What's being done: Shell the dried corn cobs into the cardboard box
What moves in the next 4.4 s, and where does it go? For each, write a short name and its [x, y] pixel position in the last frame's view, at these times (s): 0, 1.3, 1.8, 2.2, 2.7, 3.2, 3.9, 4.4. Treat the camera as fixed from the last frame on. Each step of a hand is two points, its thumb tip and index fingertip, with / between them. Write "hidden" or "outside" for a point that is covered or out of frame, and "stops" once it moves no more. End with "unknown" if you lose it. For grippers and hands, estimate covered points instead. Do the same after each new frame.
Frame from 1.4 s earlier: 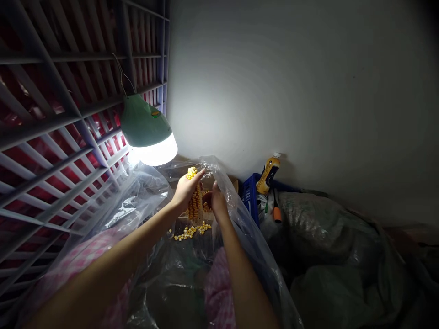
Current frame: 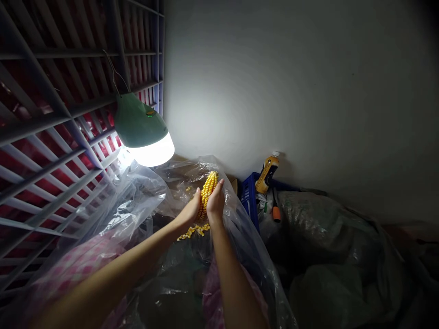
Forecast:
dried yellow corn cob: [207, 193] [209, 197] [212, 200] [208, 193] [209, 195] [202, 195] [191, 196] [194, 203]
left hand: [202, 187]/[211, 196] [201, 191]/[210, 205] [207, 193]/[207, 211] [203, 187]/[206, 205] [202, 191]/[205, 208] unknown
right hand: [222, 180]/[208, 182] [231, 177]/[216, 188] [232, 174]/[217, 183] [235, 175]/[220, 185] [225, 178]/[210, 185] [222, 180]/[203, 189] [204, 189]/[194, 200] [207, 192]/[197, 208]

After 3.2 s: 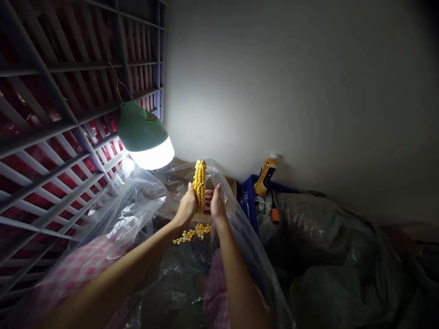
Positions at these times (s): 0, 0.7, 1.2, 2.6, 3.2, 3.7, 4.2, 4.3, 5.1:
dried yellow corn cob: [201, 197] [191, 198] [193, 206] hidden [202, 196] stops
orange-handled screwdriver: [274, 207] [274, 207] [274, 207] [276, 207] [284, 219] [220, 259] [213, 262] stops
right hand: [220, 183]/[203, 192] [203, 191]/[193, 202] [206, 194]/[197, 210] [275, 206]/[279, 208] [282, 220]/[281, 223] [220, 276]/[221, 263] [214, 274]/[215, 258] [213, 277]/[215, 256] [210, 277]/[213, 255]

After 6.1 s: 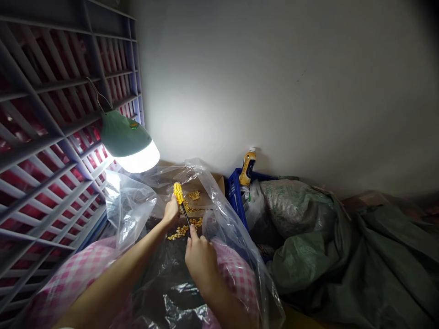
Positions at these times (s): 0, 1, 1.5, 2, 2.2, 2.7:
right hand: [194, 240]/[193, 225] [192, 230]/[189, 220] [192, 231]/[190, 219] [192, 230]/[190, 219] [195, 224]/[191, 219] [194, 224]/[191, 219]

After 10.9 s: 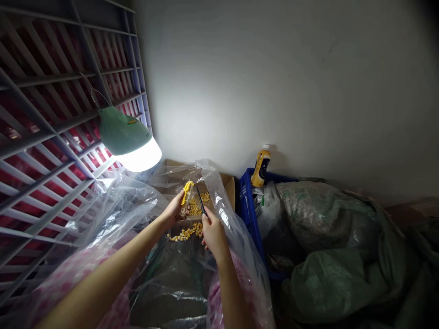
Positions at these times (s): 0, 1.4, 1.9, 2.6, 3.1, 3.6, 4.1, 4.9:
dried yellow corn cob: [187, 197] [202, 212] [188, 201] [179, 198] [179, 197] [174, 196] [176, 197] [176, 200]
orange-handled screwdriver: [204, 215] [216, 215] [218, 215] [200, 233] [194, 235] [188, 233] [188, 235] [191, 238]
left hand: [186, 191]/[191, 200] [200, 206]/[201, 220] [185, 198]/[192, 205] [178, 193]/[184, 199] [174, 195]/[183, 201] [170, 194]/[178, 200] [172, 196]/[179, 203] [173, 199]/[180, 206]
right hand: [203, 216]/[204, 207] [214, 211]/[215, 205] [219, 212]/[217, 204] [203, 237]/[199, 226] [195, 242]/[194, 230] [190, 241]/[189, 227] [188, 242]/[188, 230] [193, 233]/[189, 227]

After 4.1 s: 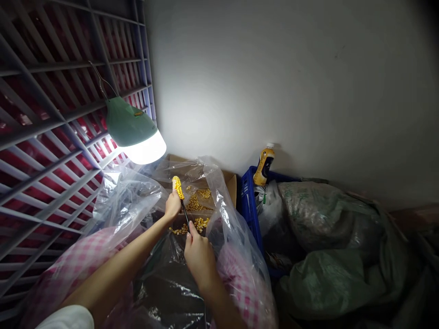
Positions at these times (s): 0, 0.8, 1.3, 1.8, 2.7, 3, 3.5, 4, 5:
orange-handled screwdriver: [189, 228] [192, 231] [193, 229] [193, 229] [189, 227] [191, 224] [191, 227] [194, 225] [194, 220]
left hand: [174, 190]/[181, 197] [175, 192]/[182, 200] [175, 193]/[181, 201] [176, 192]/[181, 200] [173, 191]/[183, 199] [175, 189]/[185, 197] [180, 191]/[186, 198] [180, 191]/[185, 199] [183, 193]/[187, 201]
right hand: [190, 235]/[189, 223] [194, 226]/[191, 220] [195, 227]/[191, 221] [195, 226]/[192, 220] [192, 223]/[185, 228] [192, 227]/[191, 217] [193, 224]/[192, 216] [195, 222]/[192, 216] [195, 219]/[186, 223]

